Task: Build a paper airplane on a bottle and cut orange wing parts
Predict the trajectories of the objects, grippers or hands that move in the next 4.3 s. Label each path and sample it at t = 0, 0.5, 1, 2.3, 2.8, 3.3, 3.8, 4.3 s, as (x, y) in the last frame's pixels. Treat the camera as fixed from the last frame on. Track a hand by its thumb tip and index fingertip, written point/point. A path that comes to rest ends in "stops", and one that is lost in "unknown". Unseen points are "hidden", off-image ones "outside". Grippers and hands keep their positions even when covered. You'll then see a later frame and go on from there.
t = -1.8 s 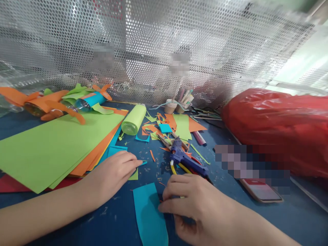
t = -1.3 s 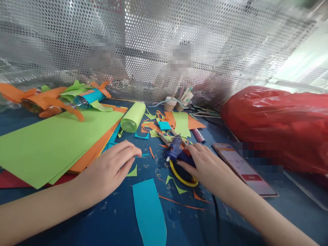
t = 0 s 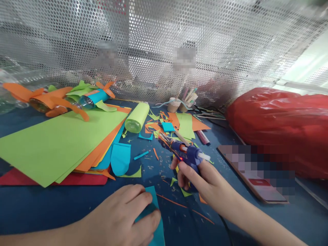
blue rounded paper wing: (155, 217) (147, 186) (143, 173) (169, 193) stops
dark blue hot glue gun: (188, 156) (191, 154) (190, 154) (188, 172) (186, 175) (185, 176) (188, 174) (189, 172)
left hand: (149, 217)/(160, 213) (140, 174)/(150, 167) (134, 160)/(146, 157) (160, 244)/(164, 193) (160, 245)/(165, 198) stops
right hand: (176, 161)/(178, 171) (179, 156)/(176, 166) (178, 157)/(176, 167) (176, 180)/(184, 193) (174, 183)/(181, 196) (175, 187)/(180, 198) (177, 185)/(182, 195) (177, 183)/(187, 196)

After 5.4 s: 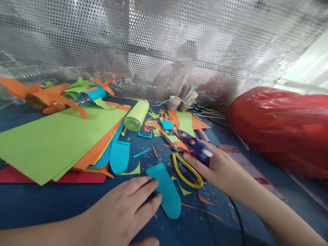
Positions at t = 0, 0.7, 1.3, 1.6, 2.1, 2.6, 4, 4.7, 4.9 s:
blue rounded paper wing: (165, 189) (166, 194) (166, 194) (166, 195) (165, 210) (165, 213) (165, 216) stops
dark blue hot glue gun: (197, 148) (180, 154) stops
small narrow blue paper strip: (140, 153) (145, 152) (163, 182) (160, 169) (158, 185) (157, 185) (161, 185) (161, 186) (159, 187)
left hand: (159, 242)/(163, 199) (141, 151)/(137, 157) (159, 199)/(162, 185) (154, 232)/(171, 213) unknown
right hand: (184, 154)/(189, 155) (184, 154)/(184, 149) (170, 186)/(166, 186) (173, 168)/(170, 172) (163, 185)/(161, 189) (161, 186)/(160, 191) (163, 184)/(160, 188) (165, 185)/(161, 187) (165, 186)/(163, 188)

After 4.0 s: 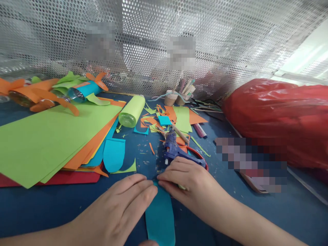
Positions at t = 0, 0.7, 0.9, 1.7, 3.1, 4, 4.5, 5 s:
blue rounded paper wing: (160, 214) (159, 215) (159, 214) (159, 217) (156, 169) (149, 151) (149, 154) (149, 154)
dark blue hot glue gun: (177, 151) (177, 151) (177, 151) (177, 151) (200, 133) (179, 172) stops
small narrow blue paper strip: (156, 182) (156, 183) (154, 184) hidden (145, 150) (139, 143) (140, 145) (140, 145)
left hand: (154, 239)/(163, 191) (144, 211)/(158, 189) (142, 188)/(153, 180) (148, 185)/(156, 192) (140, 154)/(141, 154) (136, 149)/(136, 145) (138, 150)/(139, 146) (139, 151)/(140, 147)
right hand: (159, 181)/(156, 184) (161, 182)/(157, 183) (161, 182)/(159, 184) (161, 184)/(161, 190) (194, 143)/(185, 139) (166, 181)/(172, 196) (165, 178)/(176, 198) (166, 181)/(177, 203)

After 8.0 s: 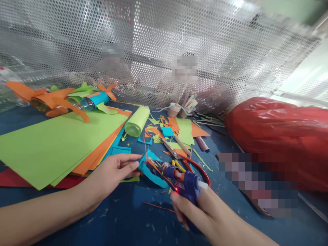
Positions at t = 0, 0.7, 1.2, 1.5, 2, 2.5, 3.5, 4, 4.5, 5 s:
blue rounded paper wing: (153, 171) (153, 173) (154, 170) (155, 171) (157, 198) (161, 218) (156, 223) (155, 224) (154, 226) (156, 230)
dark blue hot glue gun: (182, 182) (185, 179) (190, 170) (192, 154) (187, 164) stops
small narrow blue paper strip: (144, 158) (145, 159) (144, 157) (144, 155) (153, 169) (158, 189) (156, 197) (156, 196) (157, 199) (158, 205)
left hand: (144, 162)/(145, 157) (146, 163)/(147, 157) (146, 162)/(149, 157) (141, 162)/(145, 156) (147, 171)/(152, 170) (153, 185)/(158, 186) (151, 199)/(152, 198) (147, 197)/(153, 199) (146, 196)/(152, 203) (152, 206)/(161, 201)
right hand: (171, 190)/(180, 211) (172, 187)/(184, 208) (177, 176)/(186, 200) (183, 160)/(188, 164) (181, 167)/(181, 158) (166, 189)/(164, 191) (161, 197)/(157, 197) (163, 198)/(158, 199) (164, 200)/(158, 202) (164, 206)/(160, 211)

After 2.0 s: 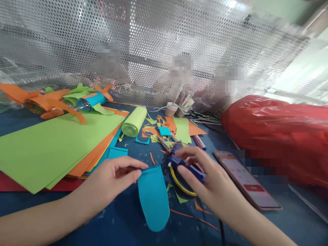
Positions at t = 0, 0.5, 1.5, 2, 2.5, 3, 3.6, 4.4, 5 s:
blue rounded paper wing: (154, 197) (158, 216) (153, 222) (152, 222) (151, 225) (153, 228) (151, 221) (154, 217) (154, 217)
small narrow blue paper strip: (150, 169) (155, 188) (153, 196) (154, 195) (154, 198) (155, 204) (153, 192) (152, 185) (153, 185)
left hand: (143, 171)/(149, 169) (149, 184)/(155, 185) (149, 198)/(149, 197) (144, 196)/(150, 198) (144, 196)/(149, 202) (149, 205)/(157, 199) (148, 191)/(155, 189) (150, 179)/(149, 182) (150, 185)/(150, 184)
right hand: (177, 165)/(177, 157) (163, 187)/(161, 190) (158, 196)/(154, 196) (160, 196)/(155, 198) (161, 198)/(155, 201) (161, 205)/(157, 209) (161, 193)/(156, 194) (161, 186)/(153, 189) (161, 184)/(153, 184)

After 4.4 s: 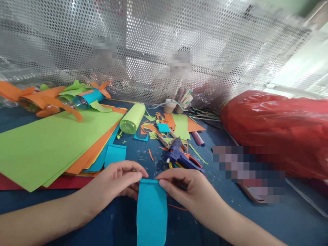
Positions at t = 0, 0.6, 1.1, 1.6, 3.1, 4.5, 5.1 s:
blue rounded paper wing: (152, 212) (152, 212) (152, 216) (150, 220) (151, 215) (150, 211) (152, 215)
small narrow blue paper strip: (151, 181) (152, 181) (152, 187) (151, 195) (154, 185) (153, 181) (152, 185)
left hand: (148, 175)/(147, 178) (148, 181)/(148, 180) (146, 188)/(150, 187) (142, 194)/(148, 198) (145, 185)/(148, 187) (147, 178)/(149, 181) (148, 190)/(151, 180)
right hand: (159, 182)/(152, 185) (160, 179)/(151, 180) (159, 187)/(154, 187) (158, 196)/(153, 197) (158, 188)/(153, 182) (158, 184)/(152, 183) (158, 186)/(155, 193)

